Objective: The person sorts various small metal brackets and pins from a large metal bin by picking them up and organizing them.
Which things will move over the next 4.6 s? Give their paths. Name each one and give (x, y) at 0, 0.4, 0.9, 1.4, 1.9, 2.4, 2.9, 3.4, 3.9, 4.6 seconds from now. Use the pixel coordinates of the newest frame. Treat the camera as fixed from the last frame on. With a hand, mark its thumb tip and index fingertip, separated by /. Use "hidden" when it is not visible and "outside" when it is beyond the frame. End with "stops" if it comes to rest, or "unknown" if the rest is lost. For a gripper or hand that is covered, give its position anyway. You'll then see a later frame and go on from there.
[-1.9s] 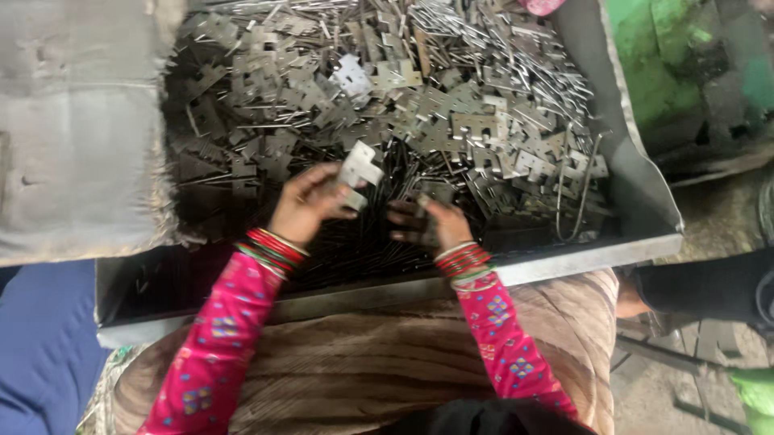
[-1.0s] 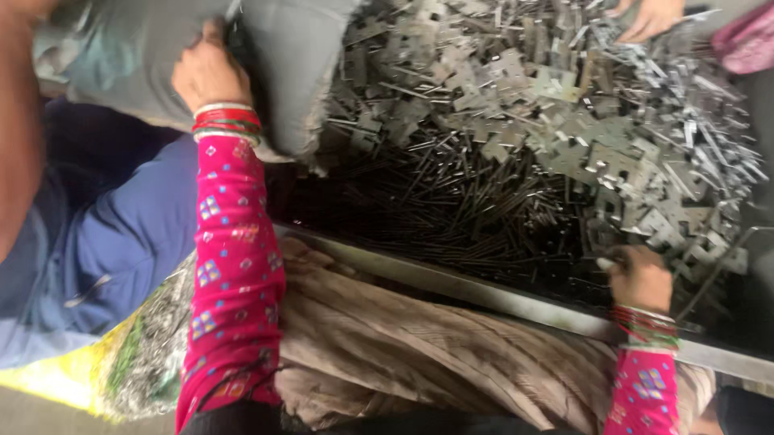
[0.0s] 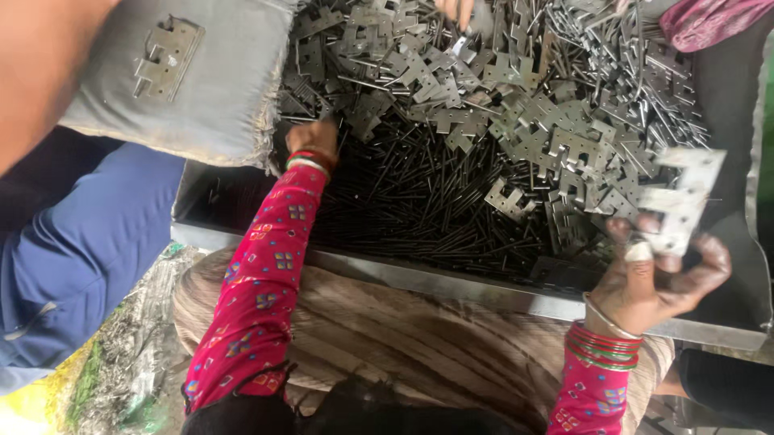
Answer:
notched metal hinge leaf: hidden (384, 118) (388, 73) (389, 86) (468, 192) (448, 157) (173, 40) (173, 48) (173, 48) hidden
metal hinge leaf with pin: (680, 199) (450, 226) (489, 194) (486, 203) (485, 210) (445, 167) hidden hidden hidden hidden
left hand: (329, 147)/(324, 144) (359, 98)/(356, 85) (373, 92)/(385, 67) (380, 93)/(383, 81) (474, 212)/(462, 186) (425, 150)/(430, 145) (165, 46)/(149, 41) (239, 147)/(231, 129) (276, 146)/(261, 119) (292, 233)/(278, 210)
right hand: (635, 237)/(685, 238) (461, 225)/(465, 216) (478, 200)/(461, 183) (414, 169)/(415, 161) (492, 195)/(482, 199) (504, 200)/(480, 192) (484, 218)/(503, 199) (489, 217)/(504, 200) stops

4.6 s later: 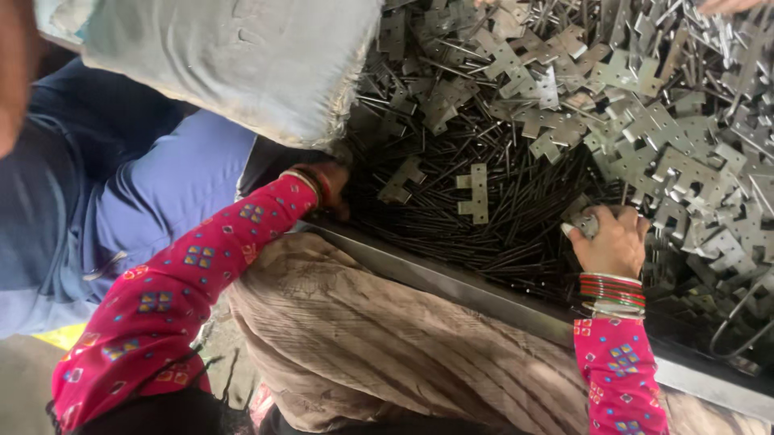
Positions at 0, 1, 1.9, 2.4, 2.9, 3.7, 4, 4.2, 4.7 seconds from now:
notched metal hinge leaf: hidden hidden (499, 157) (532, 186) outside outside outside hidden hidden
notched metal hinge leaf: (474, 193) (474, 193) (474, 193) (474, 193) (474, 193) (473, 161) (473, 145) (471, 118) (504, 158)
metal hinge leaf with pin: hidden hidden hidden hidden hidden (704, 245) (506, 177) (476, 178) (575, 225)
left hand: (349, 215)/(339, 190) (399, 129)/(393, 128) (485, 156)/(486, 147) (528, 204)/(527, 185) (259, 13)/outside (466, 192)/(459, 179) (485, 133)/(478, 134) (484, 112)/(478, 95) (512, 150)/(515, 133)
right hand: (570, 228)/(590, 212) (585, 217)/(607, 208) (523, 206)/(537, 204) (570, 218)/(542, 211) (598, 186)/(626, 159) (707, 239)/(725, 210) (509, 181)/(520, 178) (485, 192)/(494, 180) (590, 208)/(572, 197)

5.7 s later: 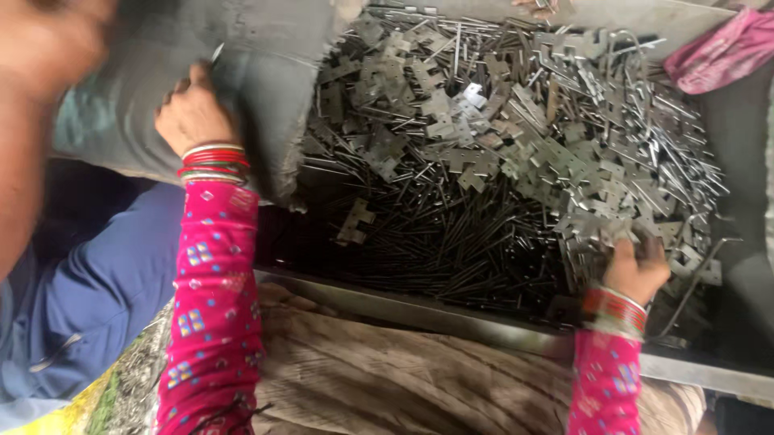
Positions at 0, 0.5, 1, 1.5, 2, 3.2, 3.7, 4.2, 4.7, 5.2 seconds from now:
notched metal hinge leaf: (215, 60) (195, 85) (195, 85) hidden hidden hidden hidden hidden hidden hidden
metal hinge leaf with pin: (319, 146) (209, 94) hidden hidden hidden hidden hidden hidden hidden hidden
notched metal hinge leaf: hidden hidden (399, 183) (408, 134) (433, 157) (195, 98) stops
metal hinge leaf with pin: (631, 232) (642, 250) (583, 234) (536, 222) (434, 154) (198, 106) stops
notched metal hinge leaf: hidden hidden hidden hidden hidden hidden (448, 212) (431, 156) (462, 202) (416, 113)
metal hinge leaf with pin: hidden hidden hidden hidden hidden (658, 240) (541, 234) (602, 249) (466, 206) (418, 114)
left hand: (217, 96)/(212, 74) (379, 190)/(375, 196) (389, 198)/(386, 190) (402, 127)/(408, 128) (409, 174)/(406, 166) (466, 208)/(476, 194) (450, 185)/(458, 188) (427, 168)/(425, 140) (446, 219)/(451, 200) (379, 158)/(382, 134)
right hand: (624, 236)/(632, 226) (639, 255)/(635, 230) (437, 246)/(431, 236) (527, 210)/(522, 198) (488, 213)/(486, 199) (654, 233)/(662, 213) (534, 238)/(548, 233) (633, 230)/(619, 225) (503, 213)/(504, 203) (565, 207)/(575, 204)

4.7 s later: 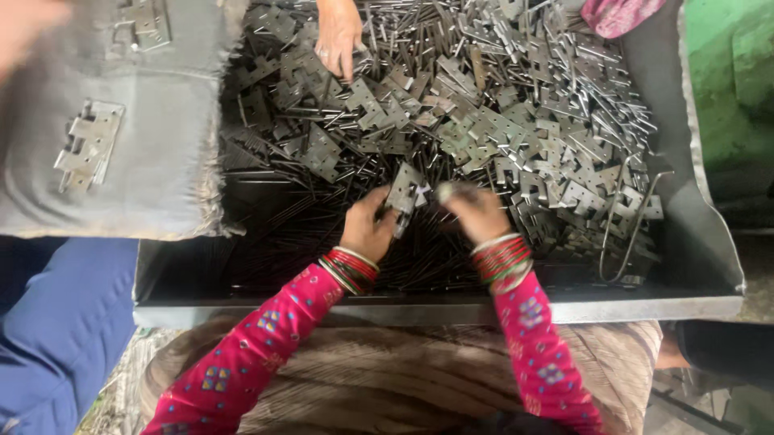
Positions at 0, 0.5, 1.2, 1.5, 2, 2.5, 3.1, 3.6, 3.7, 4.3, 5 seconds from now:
notched metal hinge leaf: (406, 193) (339, 113) (146, 112) (146, 112) hidden hidden hidden hidden hidden hidden hidden
metal hinge leaf with pin: (411, 197) (341, 113) (153, 113) (153, 113) hidden hidden hidden hidden hidden hidden hidden
notched metal hinge leaf: (406, 200) (406, 200) (406, 200) (408, 197) (399, 188) (387, 176) (392, 187) (36, 99) (42, 111) (29, 130) (29, 130)
metal hinge leaf with pin: hidden hidden (573, 186) (544, 198) (478, 175) (483, 195) (398, 188) hidden hidden hidden (53, 140)
metal hinge leaf with pin: hidden hidden hidden hidden hidden hidden hidden (494, 212) (497, 214) (538, 242) (376, 183)
left hand: (394, 213)/(396, 193) (313, 165)/(310, 140) (370, 189)/(372, 182) (393, 200)/(394, 194) (401, 218)/(400, 204) (380, 187)/(377, 171) (380, 197)/(384, 173) (55, 137)/(38, 117) (41, 138)/(36, 122) (327, 167)/(334, 146) (327, 174)/(330, 153)
right hand: (452, 195)/(452, 185) (512, 178)/(520, 173) (583, 225)/(570, 211) (555, 210)/(547, 181) (471, 177)/(489, 172) (482, 179)/(469, 180) (472, 180)/(465, 159) (524, 194)/(527, 187) (528, 201)/(530, 194) (573, 207)/(559, 224) (376, 186)/(386, 179)

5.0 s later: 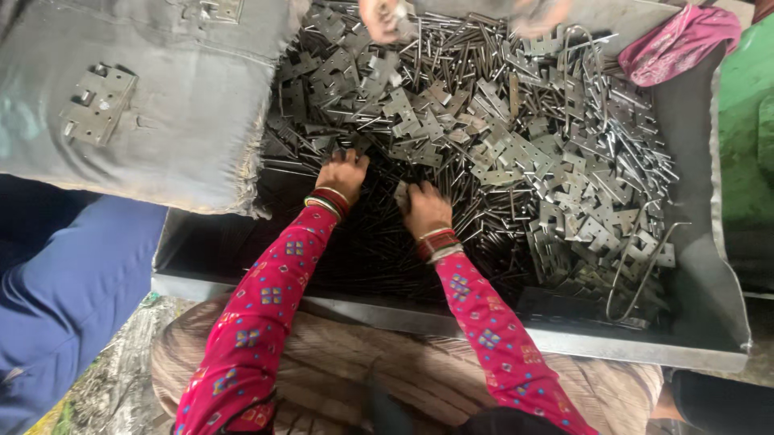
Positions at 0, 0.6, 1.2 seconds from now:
metal hinge leaf with pin: (405, 196) (514, 237) (295, 70)
notched metal hinge leaf: (345, 147) (390, 163) (295, 67)
left hand: (357, 179)/(364, 159) (376, 173)/(379, 148) (275, 124)/(266, 123)
right hand: (405, 198)/(415, 192) (537, 217)/(524, 216) (493, 189)/(506, 176)

